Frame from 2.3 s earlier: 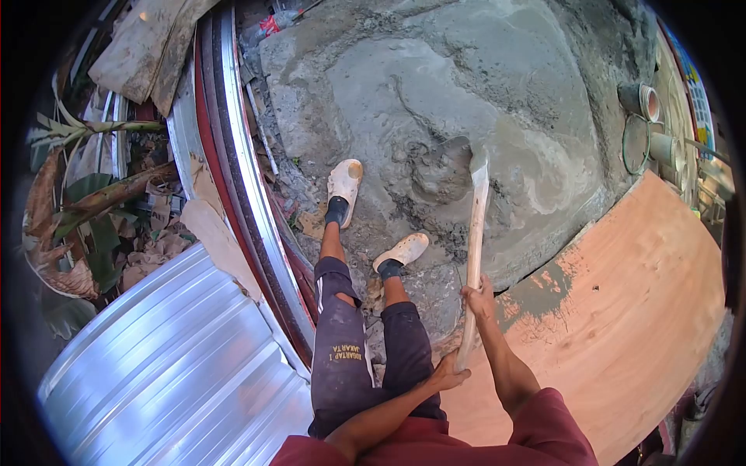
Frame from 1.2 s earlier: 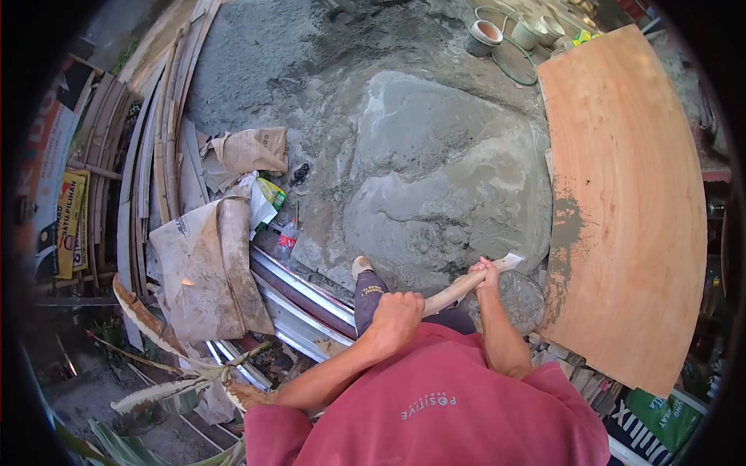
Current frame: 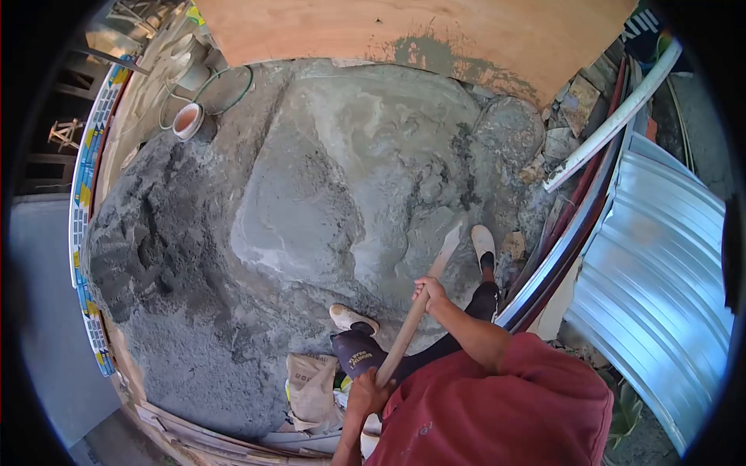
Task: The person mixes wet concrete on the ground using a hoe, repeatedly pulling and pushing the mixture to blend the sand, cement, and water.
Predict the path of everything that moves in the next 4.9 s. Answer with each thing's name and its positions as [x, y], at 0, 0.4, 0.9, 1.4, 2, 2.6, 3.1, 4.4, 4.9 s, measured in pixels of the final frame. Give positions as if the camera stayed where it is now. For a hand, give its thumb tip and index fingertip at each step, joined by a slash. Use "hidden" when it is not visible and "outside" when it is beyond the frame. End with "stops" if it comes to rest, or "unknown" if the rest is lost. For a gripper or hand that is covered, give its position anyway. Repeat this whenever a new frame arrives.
wooden-handled hoe: [424, 294] [468, 187] [430, 236] [429, 183] [369, 154] [423, 192] [459, 210] [410, 272] [460, 161]
left hand: [394, 381]/[380, 374] [449, 267]/[440, 268] [398, 304]/[390, 307] [426, 282]/[420, 279] [388, 181]/[384, 181] [467, 254]/[453, 247] [483, 305]/[474, 302] [368, 365]/[366, 361] [471, 214]/[465, 214]
right hand: [416, 278]/[422, 280] [460, 188]/[462, 191] [420, 243]/[421, 245] [417, 201]/[421, 201] [375, 167]/[378, 164] [428, 212]/[429, 205] [456, 249]/[463, 240] [386, 290]/[392, 291] [461, 165]/[465, 166]

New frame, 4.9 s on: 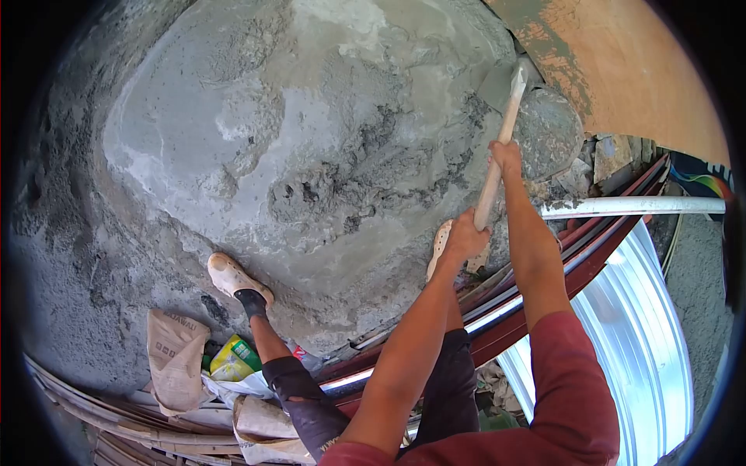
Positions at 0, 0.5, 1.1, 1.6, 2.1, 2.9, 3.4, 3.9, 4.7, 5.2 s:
wooden-handled hoe: [505, 136] [395, 231] [397, 262] [485, 182] [488, 129] [567, 172] [502, 137] [421, 214] [467, 196] [433, 231]
left hand: [488, 226]/[475, 217] [346, 330]/[336, 320] [298, 375]/[295, 366] [419, 286]/[417, 274] [460, 250]/[454, 237] [503, 274]/[502, 252] [494, 242]/[490, 232] [372, 324]/[367, 315] [421, 306]/[410, 292] [393, 331]/[384, 316]
right hand: [492, 139]/[496, 143] [391, 193]/[393, 195] [374, 256]/[378, 260] [467, 185]/[471, 187] [475, 132]/[480, 132] [547, 175]/[551, 175] [490, 140]/[505, 134] [420, 187]/[425, 188] [463, 176]/[463, 178] [436, 205]/[431, 207]

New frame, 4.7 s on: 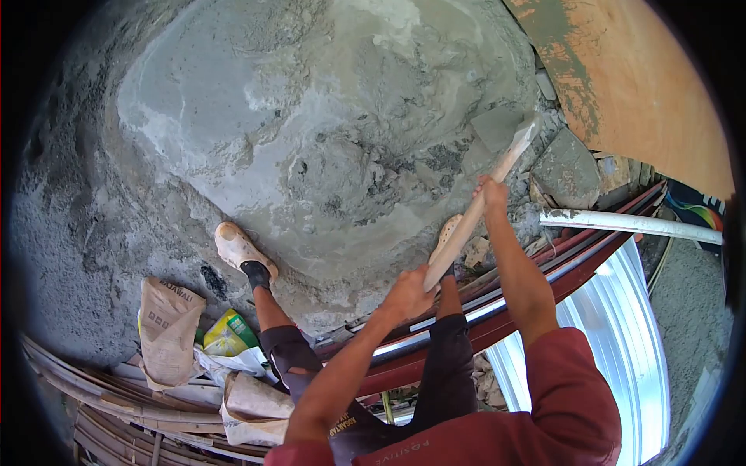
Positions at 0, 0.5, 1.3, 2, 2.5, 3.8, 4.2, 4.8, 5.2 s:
wooden-handled hoe: [485, 192] [452, 220] [316, 309] [461, 112] [445, 112] [330, 272] [448, 159] [478, 126] [418, 205]
left hand: [438, 286]/[427, 273] [412, 307]/[403, 292] [234, 430]/[228, 425] [405, 232]/[399, 219] [413, 192]/[406, 182] [291, 408]/[283, 406] [384, 290]/[379, 274] [453, 194]/[450, 179] [370, 286]/[369, 272]
right hand: [480, 174]/[480, 176] [452, 197]/[448, 198] [286, 315]/[291, 320] [445, 114]/[447, 114] [430, 122]/[434, 125] [309, 282]/[316, 286] [431, 154]/[437, 160] [469, 132]/[483, 135] [412, 191]/[435, 187]

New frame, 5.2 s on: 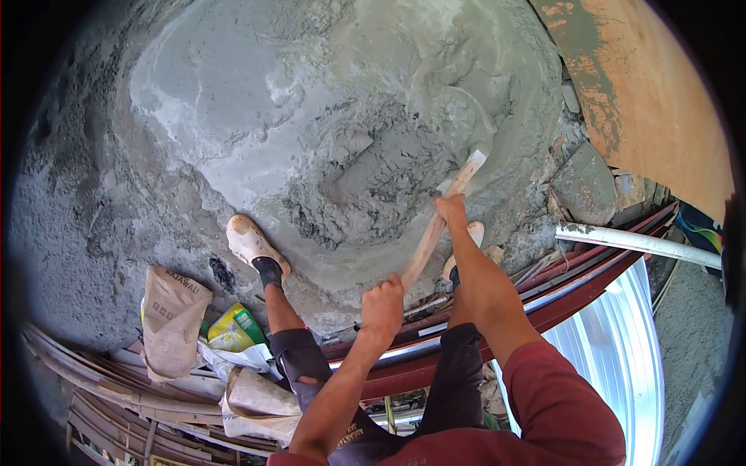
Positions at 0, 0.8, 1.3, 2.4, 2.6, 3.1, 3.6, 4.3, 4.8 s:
wooden-handled hoe: [444, 213] [405, 224] [462, 96] [349, 299] [337, 306] [393, 221] [550, 123] [460, 196] [360, 276]
left hand: [391, 295]/[392, 281] [289, 332]/[284, 327] [432, 171]/[425, 157] [293, 427]/[286, 426] [291, 433]/[284, 432] [309, 332]/[305, 327] [534, 186]/[527, 177] [405, 292]/[401, 280] [279, 394]/[276, 390]
right hand: [436, 197]/[459, 195] [370, 223]/[376, 229] [445, 110]/[459, 106] [319, 312]/[329, 313] [314, 312]/[323, 315] [373, 214]/[379, 218] [538, 124]/[544, 126] [455, 177]/[460, 178] [343, 265]/[349, 269]

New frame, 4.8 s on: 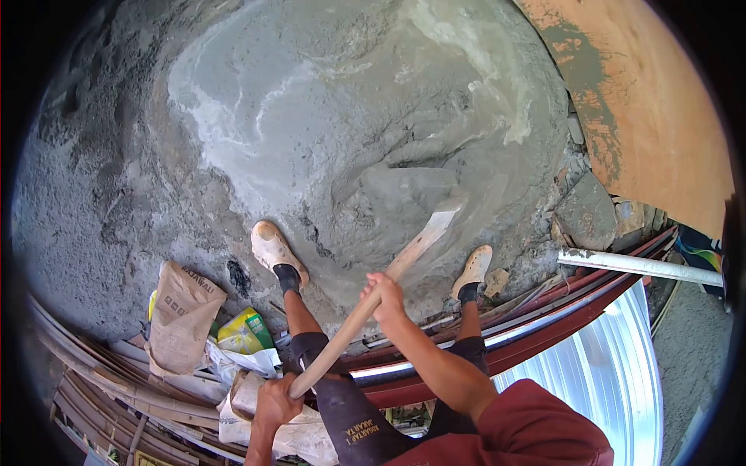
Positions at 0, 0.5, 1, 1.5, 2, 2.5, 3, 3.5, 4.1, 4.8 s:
wooden-handled hoe: [386, 281] [497, 131] [418, 210] [378, 302] [414, 226] [444, 185] [320, 244] [431, 242] [349, 266] [451, 243]
left hand: [299, 389]/[296, 384] [462, 191]/[463, 183] [375, 310]/[368, 295] [302, 417]/[296, 414] [360, 339]/[354, 337] [428, 329]/[421, 320] [430, 322]/[428, 328] [571, 354]/[568, 354] [477, 330]/[477, 331] [577, 365]/[573, 361]
right hand: [369, 271]/[375, 275] [480, 136]/[482, 140] [410, 191]/[414, 191] [351, 304]/[362, 308] [399, 220]/[404, 224] [427, 197]/[436, 189] [322, 252]/[329, 239] [461, 283]/[456, 265] [354, 275]/[356, 260] [466, 294]/[460, 271]

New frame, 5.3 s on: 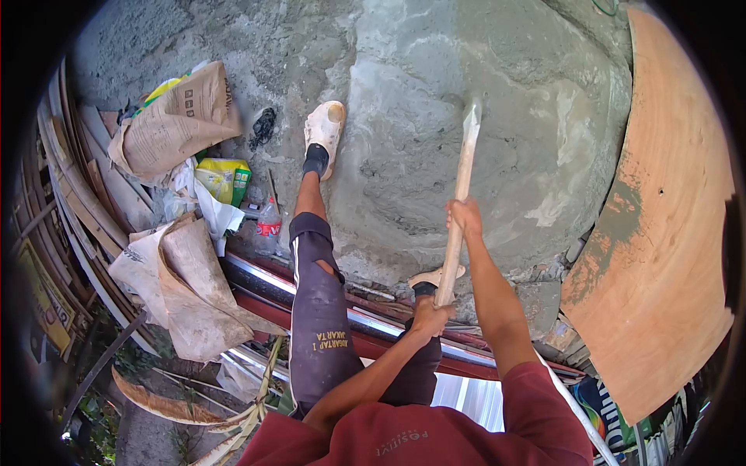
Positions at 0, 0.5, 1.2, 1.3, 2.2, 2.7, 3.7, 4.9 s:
wooden-handled hoe: [460, 198] [430, 241] [375, 260] [376, 261] [452, 267] [420, 273] [520, 345] [452, 386]
left hand: [452, 310]/[448, 307] [436, 341]/[426, 338] [237, 330]/[237, 316] [228, 311]/[228, 297] [404, 319]/[401, 303] [401, 334]/[400, 330] [316, 326]/[327, 315] [424, 400]/[420, 401]
right hand: [449, 203]/[450, 205] [415, 228]/[417, 231] [349, 249]/[351, 257] [345, 248]/[345, 257] [448, 247]/[448, 250] [409, 239]/[411, 245] [540, 316]/[533, 323] [521, 383]/[522, 375]

